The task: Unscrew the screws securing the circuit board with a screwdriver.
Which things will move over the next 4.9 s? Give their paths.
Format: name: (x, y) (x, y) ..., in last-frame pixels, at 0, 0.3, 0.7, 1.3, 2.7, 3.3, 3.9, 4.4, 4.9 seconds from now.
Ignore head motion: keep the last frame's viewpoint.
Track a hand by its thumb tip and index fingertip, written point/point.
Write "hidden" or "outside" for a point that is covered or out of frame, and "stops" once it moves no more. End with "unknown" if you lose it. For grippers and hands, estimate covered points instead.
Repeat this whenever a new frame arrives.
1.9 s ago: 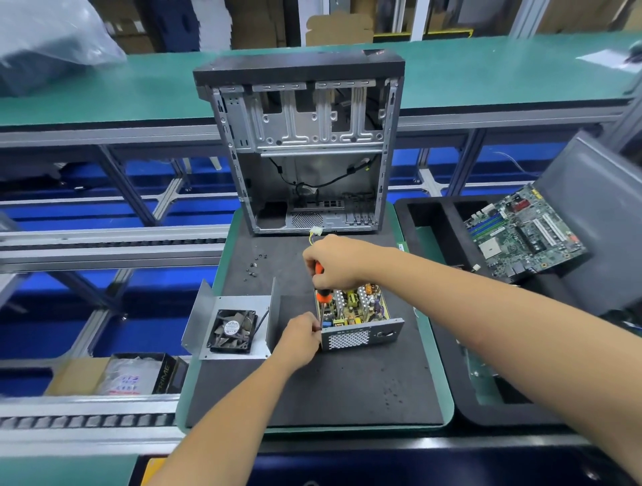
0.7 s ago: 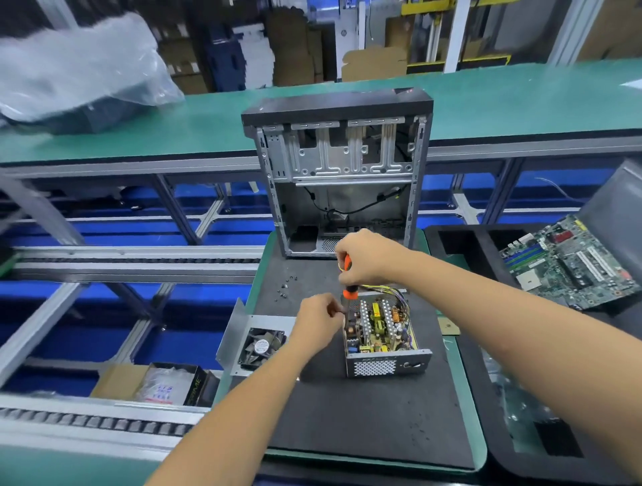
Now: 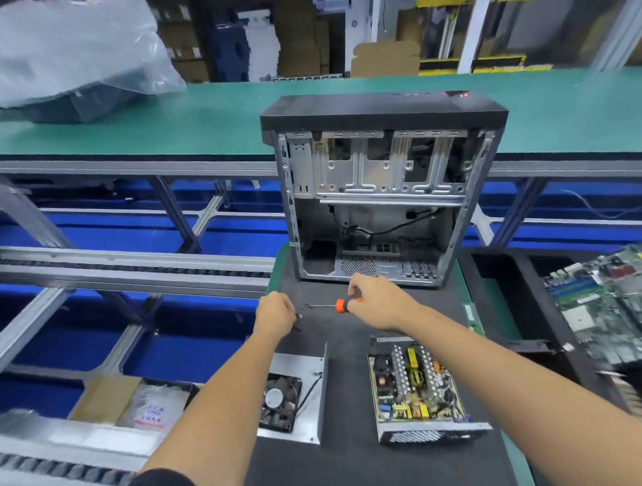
orange and black screwdriver: (343, 305) (341, 300) (344, 298) (469, 285) (485, 335) (482, 336) (480, 339) (469, 337) (477, 338)
left hand: (284, 315)/(292, 316) (278, 315)/(290, 316) (276, 315)/(289, 314) (402, 311)/(410, 312) (442, 362)/(432, 368) (443, 362)/(434, 367) (442, 361)/(436, 368) (444, 361)/(440, 364) (447, 361)/(451, 351)
right hand: (344, 299)/(352, 296) (341, 296)/(350, 295) (344, 295)/(353, 291) (473, 272)/(492, 271) (480, 315)/(493, 316) (477, 317)/(490, 317) (475, 322)/(488, 322) (474, 331)/(469, 323) (473, 318)/(484, 320)

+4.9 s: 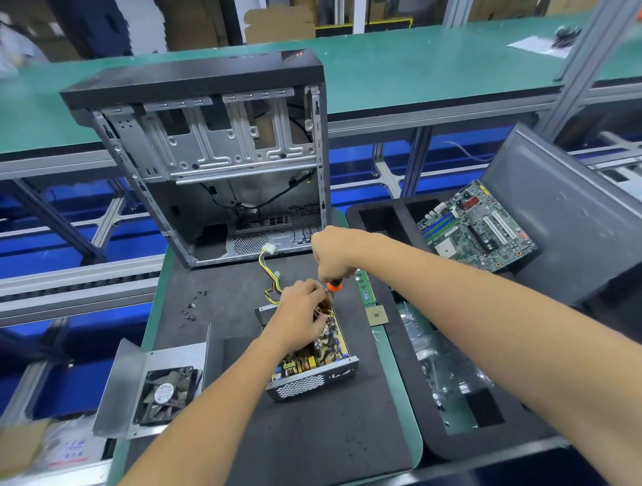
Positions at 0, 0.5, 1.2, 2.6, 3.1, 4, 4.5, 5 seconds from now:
left hand: (325, 311)/(329, 302) (317, 312)/(317, 311) (318, 315)/(313, 317) stops
right hand: (331, 267)/(337, 267) (331, 264)/(342, 265) (331, 264)/(341, 265) (335, 274)/(332, 269) (330, 251)/(335, 258) (337, 261)/(342, 257) stops

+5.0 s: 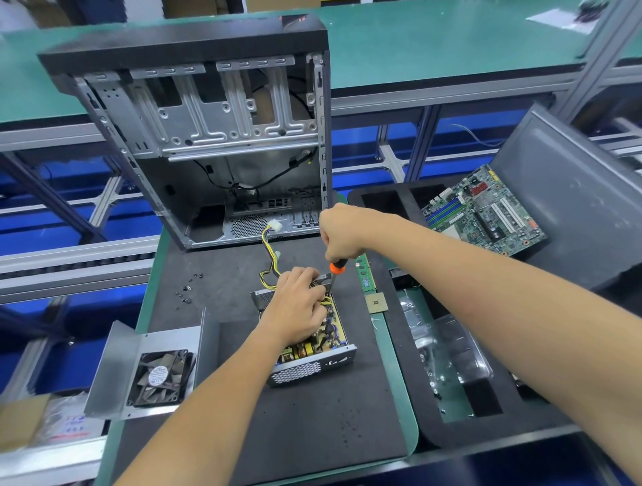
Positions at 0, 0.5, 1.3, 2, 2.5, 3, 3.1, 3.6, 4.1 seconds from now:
right hand: (337, 249)/(347, 251) (335, 252)/(345, 253) (334, 254)/(342, 253) (337, 262)/(334, 259) (325, 247)/(332, 247) (322, 251)/(335, 255) (331, 238)/(341, 246) (333, 261)/(335, 254) (317, 244)/(327, 250)

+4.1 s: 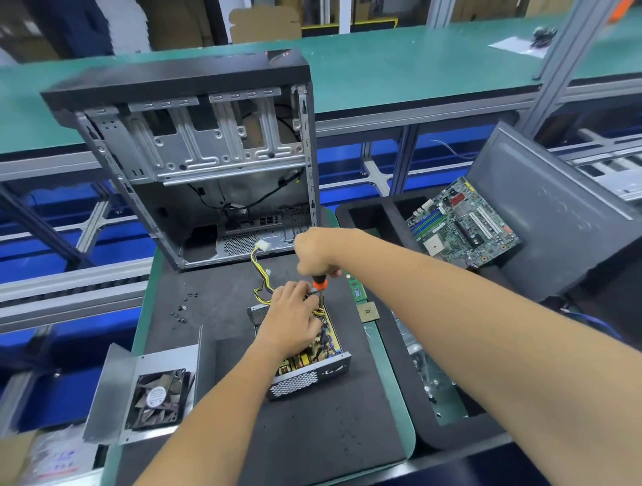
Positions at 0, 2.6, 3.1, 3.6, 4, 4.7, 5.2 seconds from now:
left hand: (312, 313)/(307, 312) (326, 290)/(320, 285) (324, 288)/(314, 286) (312, 304)/(310, 304) (310, 309)/(312, 307) stops

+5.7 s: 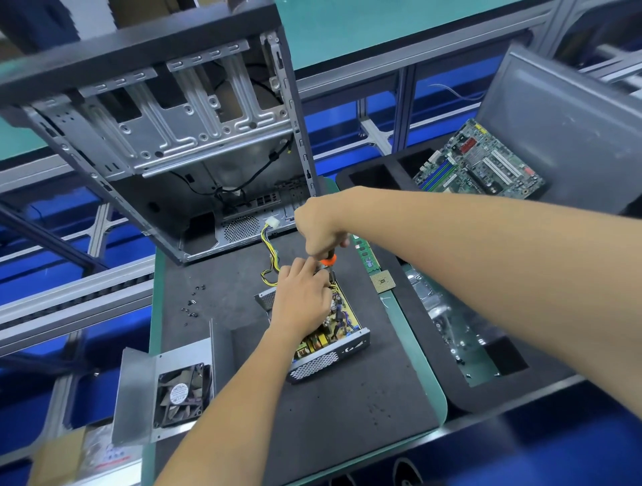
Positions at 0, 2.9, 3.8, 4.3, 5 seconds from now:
right hand: (325, 244)/(332, 244) (321, 241)/(329, 233) (318, 244)/(326, 230) (322, 243)/(332, 231) (325, 236)/(344, 240)

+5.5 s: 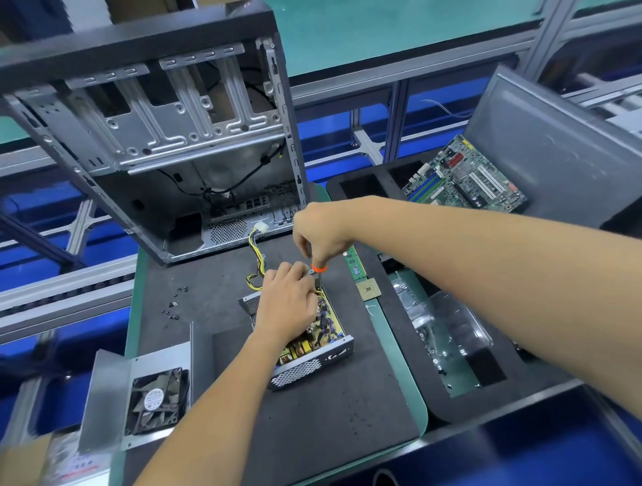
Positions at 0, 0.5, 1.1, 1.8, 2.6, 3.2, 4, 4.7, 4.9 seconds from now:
orange and black screwdriver: (319, 268) (312, 259) (312, 259) (313, 258) (312, 263) (315, 262) (306, 264) (313, 264) (313, 265)
right hand: (314, 263)/(320, 256) (323, 244)/(308, 248) (315, 250)/(300, 243) (322, 247)/(302, 246) (309, 251)/(303, 250) (295, 251)/(310, 239) (298, 244)/(303, 247) (312, 251)/(309, 247) (300, 237)/(313, 243)

